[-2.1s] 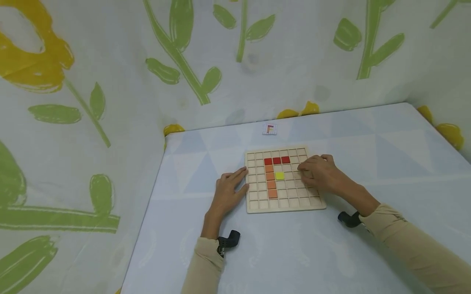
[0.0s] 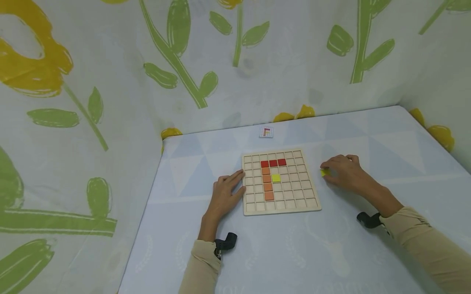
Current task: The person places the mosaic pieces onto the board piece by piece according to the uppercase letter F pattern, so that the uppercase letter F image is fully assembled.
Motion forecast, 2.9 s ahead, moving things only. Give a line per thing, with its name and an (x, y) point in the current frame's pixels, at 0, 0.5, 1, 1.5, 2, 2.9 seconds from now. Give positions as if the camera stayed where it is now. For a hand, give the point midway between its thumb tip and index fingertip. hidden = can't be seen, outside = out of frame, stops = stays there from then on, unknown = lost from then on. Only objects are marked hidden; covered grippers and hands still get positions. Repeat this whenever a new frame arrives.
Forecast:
yellow square mosaic tile: (325, 172) (319, 172) (309, 173) (299, 174) (291, 176) (283, 177)
right hand: (323, 173) (319, 172) (308, 174) (297, 175) (288, 176) (282, 177)

